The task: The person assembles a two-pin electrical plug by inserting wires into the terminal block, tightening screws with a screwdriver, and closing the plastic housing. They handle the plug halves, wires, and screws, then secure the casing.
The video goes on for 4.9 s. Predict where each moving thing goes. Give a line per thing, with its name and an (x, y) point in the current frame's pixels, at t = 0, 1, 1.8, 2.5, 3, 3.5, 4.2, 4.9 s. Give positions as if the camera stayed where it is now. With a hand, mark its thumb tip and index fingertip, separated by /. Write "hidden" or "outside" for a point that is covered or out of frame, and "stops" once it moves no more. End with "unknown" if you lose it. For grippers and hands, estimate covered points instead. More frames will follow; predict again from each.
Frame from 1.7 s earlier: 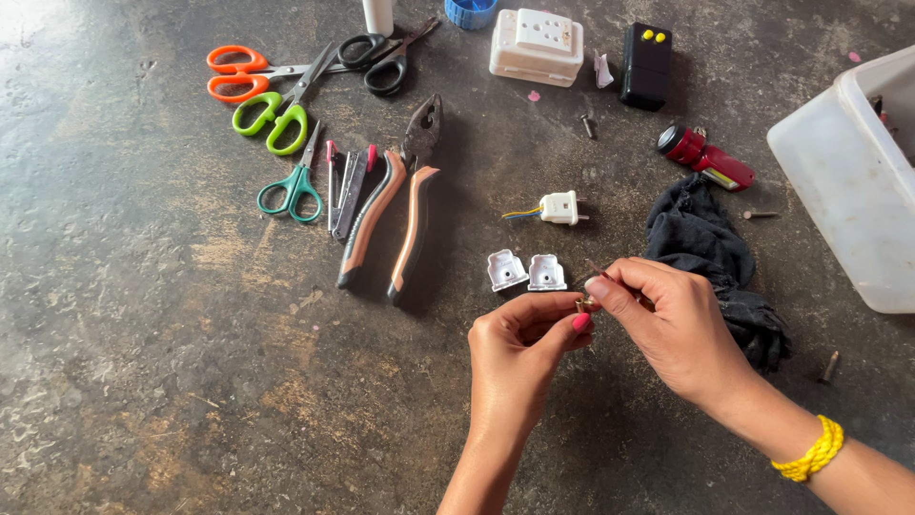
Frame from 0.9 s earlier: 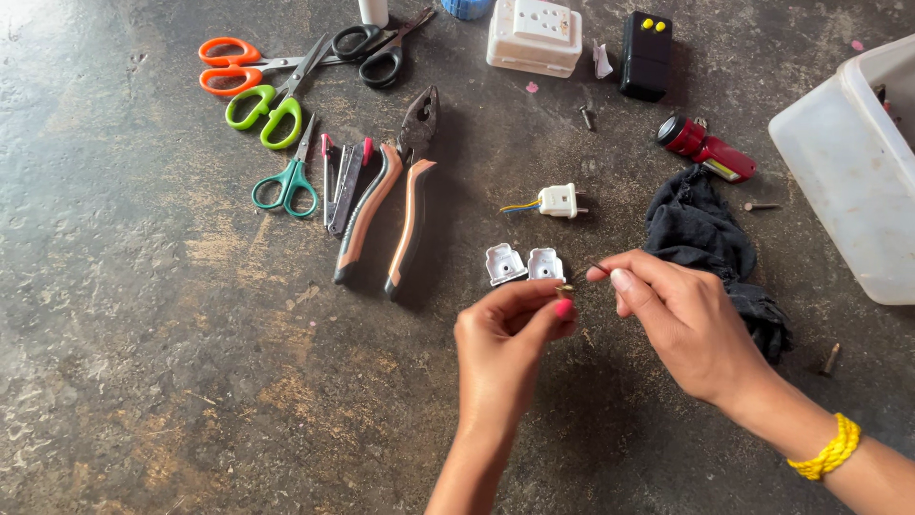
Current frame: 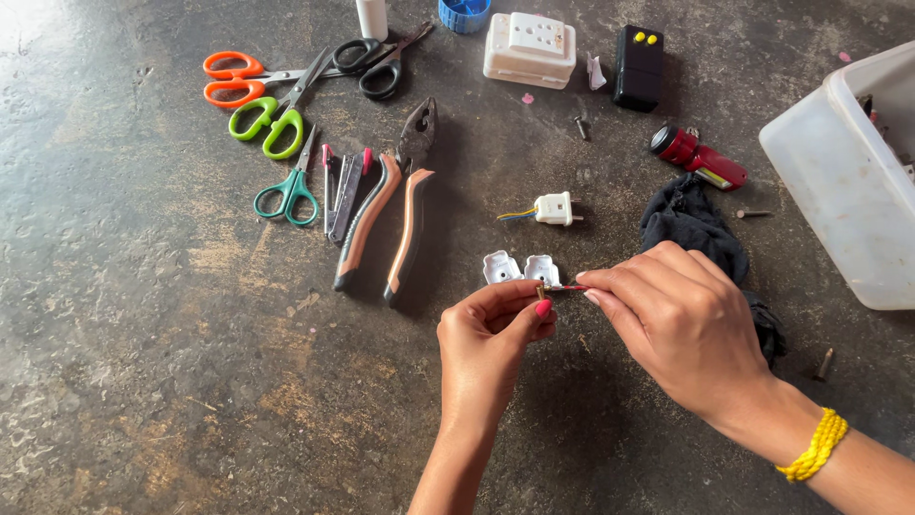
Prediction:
red-shafted tester screwdriver: (578, 288) (575, 294) hidden hidden (615, 310) (589, 279) (604, 297) (584, 301)
brass plug pin: (542, 292) (546, 296) (565, 310) (572, 314) (571, 315) (568, 311) (543, 294) (538, 298)
left hand: (543, 300)/(543, 285) (544, 310)/(545, 290) (566, 316)/(568, 301) (569, 323)/(558, 289) (569, 321)/(561, 292) (566, 320)/(559, 291) (545, 301)/(550, 287) (539, 303)/(547, 289)
right hand: (593, 297)/(593, 280) (592, 294)/(596, 293) (577, 303)/(586, 298) (579, 294)/(593, 304) (577, 315)/(588, 309) (579, 299)/(596, 314) (604, 304)/(602, 286) (597, 310)/(592, 292)

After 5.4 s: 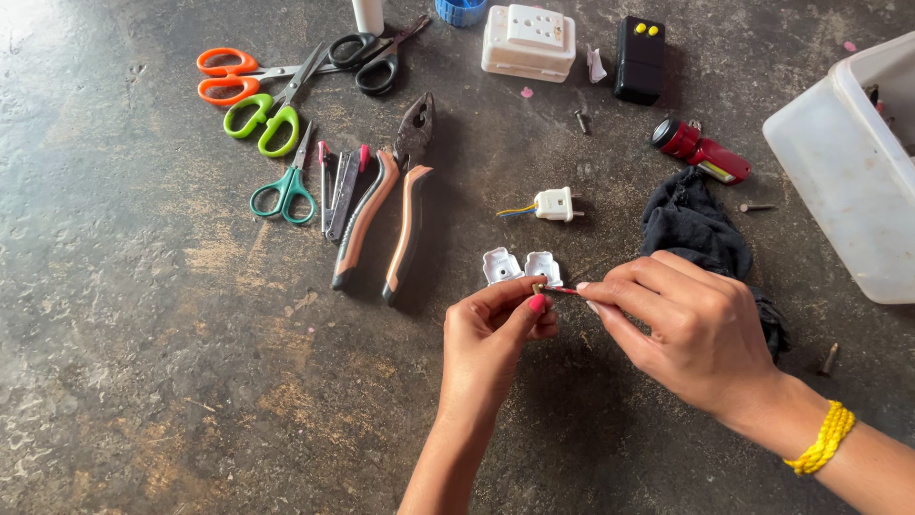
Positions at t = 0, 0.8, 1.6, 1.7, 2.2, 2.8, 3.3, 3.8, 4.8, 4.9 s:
red-shafted tester screwdriver: (575, 292) (576, 302) (612, 280) (603, 281) (562, 264) stops
white plug housing half: (500, 266) (500, 266) (500, 266) (500, 266) (500, 266) (489, 289) (467, 292) (479, 293) stops
white plug housing half: (542, 269) (542, 269) (542, 269) (542, 269) (542, 269) (526, 268) (513, 279) stops
brass plug pin: (538, 290) (543, 296) (543, 318) (543, 318) (496, 328) (474, 325) (456, 322) (476, 317) (484, 315) (486, 313)
left hand: (541, 296)/(545, 281) (541, 302)/(545, 286) (488, 318)/(480, 289) (484, 322)/(477, 301) (506, 340)/(504, 315) (480, 322)/(455, 304) (470, 330)/(450, 300) (486, 331)/(466, 295) (474, 327)/(468, 277) (476, 325)/(463, 279)
right hand: (598, 304)/(592, 287) (590, 318)/(592, 303) (619, 298)/(607, 266) (603, 293)/(600, 264) (547, 301)/(551, 290) (509, 312)/(497, 285) (526, 329)/(515, 306) (513, 324)/(495, 289) (496, 331)/(508, 316) (495, 329)/(507, 311)

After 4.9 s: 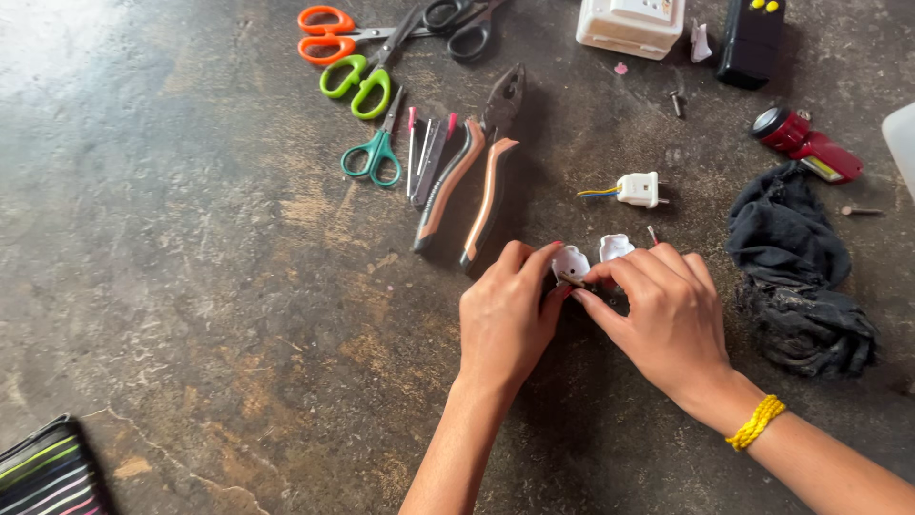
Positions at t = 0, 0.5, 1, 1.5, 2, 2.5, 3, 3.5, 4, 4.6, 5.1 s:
brass plug pin: hidden hidden hidden hidden hidden (632, 284) (621, 291) (621, 292) (590, 283) (589, 287) (588, 292)
left hand: (563, 292)/(556, 245) (569, 296)/(551, 249) (566, 297)/(559, 245) (566, 295)/(557, 250) (568, 294)/(559, 249) (560, 293)/(561, 250) (568, 290)/(561, 252) (551, 287)/(555, 247) (569, 304)/(564, 252) (566, 298)/(564, 252) (568, 290)/(565, 263)
right hand: (582, 298)/(596, 281) (594, 301)/(609, 295) (589, 307)/(603, 297) (589, 302)/(597, 282) (612, 282)/(616, 263) (644, 296)/(637, 277) (627, 301)/(637, 286) (627, 298)/(637, 292) (596, 287)/(609, 287) (605, 291)/(605, 279) (601, 299)/(594, 275)

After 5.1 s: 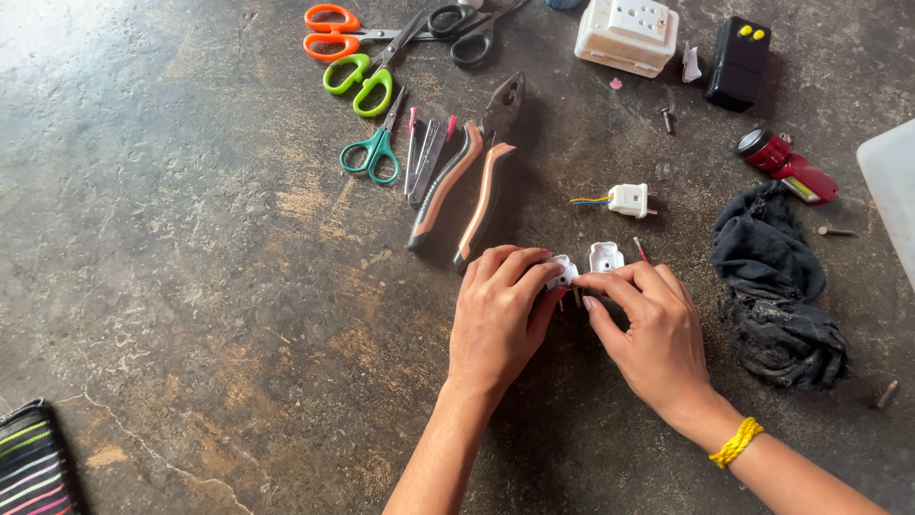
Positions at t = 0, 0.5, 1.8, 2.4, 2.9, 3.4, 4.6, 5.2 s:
white plug housing half: (606, 257) (607, 260) (633, 267) (614, 285) (585, 282) (600, 270) (638, 287) (637, 285)
brass plug pin: (560, 302) (563, 301) (568, 304) (575, 306) (564, 321) (570, 308) (571, 303) (571, 299)
tiny metal nut: (600, 305) (600, 305) (600, 305) (600, 305) (600, 305) (600, 305) (600, 305) (593, 347)
left hand: (557, 294)/(556, 267) (557, 295)/(554, 265) (551, 311)/(558, 252) (571, 296)/(563, 264) (568, 276)/(566, 258) (541, 302)/(538, 255) (559, 308)/(578, 277) (562, 305)/(576, 275)
right hand: (588, 304)/(582, 281) (615, 290)/(610, 268) (629, 283)/(625, 238) (639, 273)/(621, 267) (597, 318)/(597, 266) (586, 296)/(619, 266) (622, 319)/(613, 290) (605, 359)/(608, 342)

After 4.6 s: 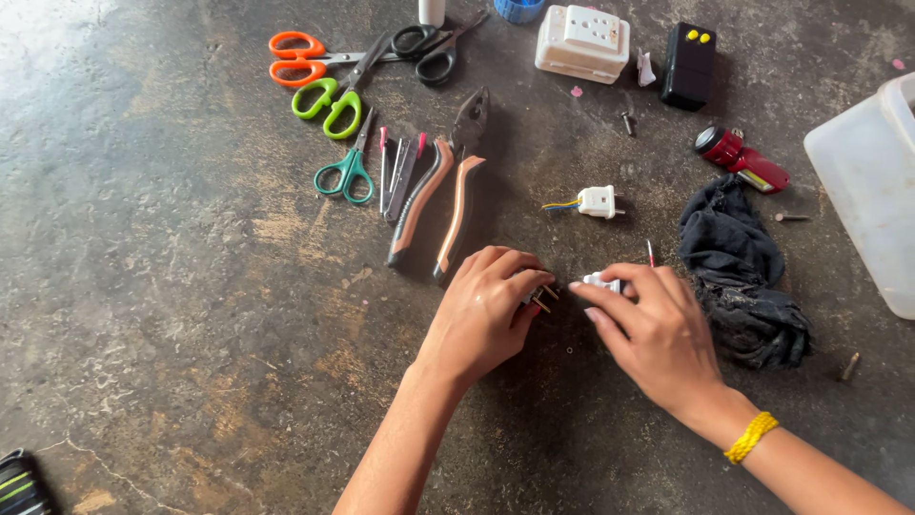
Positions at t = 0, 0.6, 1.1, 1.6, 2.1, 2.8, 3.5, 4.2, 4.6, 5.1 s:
white plug housing half: (530, 292) (529, 293) (532, 292) (530, 293) (554, 292) (567, 275) (561, 274) (559, 284) (547, 281) (548, 283)
white plug housing half: (602, 285) (601, 282) (601, 282) (601, 282) (601, 282) (619, 273) (615, 278) (608, 289) (565, 282) (555, 284)
brass plug pin: (542, 305) (542, 301) (545, 302) (541, 302) (566, 301) (584, 290) (582, 289) (578, 299) hidden hidden
brass plug pin: (550, 292) (551, 288) (554, 288) (548, 288) (575, 288) (590, 276) (588, 275) (583, 284) (581, 291) (579, 300)
tiny metal nut: (569, 349) (566, 345) hidden hidden hidden (595, 243) stops
left hand: (531, 310)/(546, 279) (533, 307)/(544, 278) (535, 313)/(545, 276) (532, 309)/(541, 277) (562, 306)/(571, 278) (560, 309)/(556, 257) (554, 304)/(548, 254) (546, 303)/(543, 263) stops
right hand: (592, 316)/(581, 289) (579, 355)/(580, 339) (580, 332)/(584, 316) (563, 290)/(570, 274) (585, 249)/(596, 244) (616, 293)/(620, 260) (606, 292)/(616, 263) (609, 303)/(612, 268) (569, 296)/(569, 259) (564, 304)/(558, 260)

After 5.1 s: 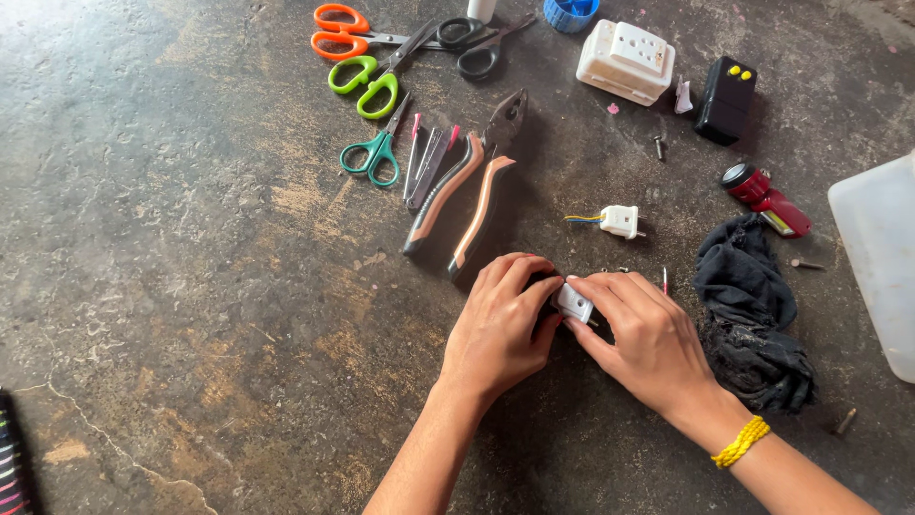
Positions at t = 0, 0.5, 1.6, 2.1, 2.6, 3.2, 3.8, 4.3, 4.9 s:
white plug housing half: (562, 300) (561, 304) (604, 296) (582, 295) (596, 295) (611, 287) (616, 287) stops
white plug housing half: (575, 302) (573, 304) (620, 290) (601, 290) (618, 288) (629, 291) (632, 292) stops
brass plug pin: (592, 322) hidden hidden (620, 292) (628, 290) hidden hidden hidden hidden
left hand: (554, 319)/(559, 280) (549, 319)/(556, 280) (607, 283)/(581, 265) (600, 285)/(595, 282) (616, 283)/(608, 281) (628, 295)/(621, 281) (629, 298)/(619, 269) stops
right hand: (575, 324)/(576, 278) (573, 325)/(573, 281) (606, 314)/(627, 262) (620, 311)/(641, 260) (632, 302)/(626, 291) (638, 305)/(618, 284) (643, 299)/(623, 284) stops

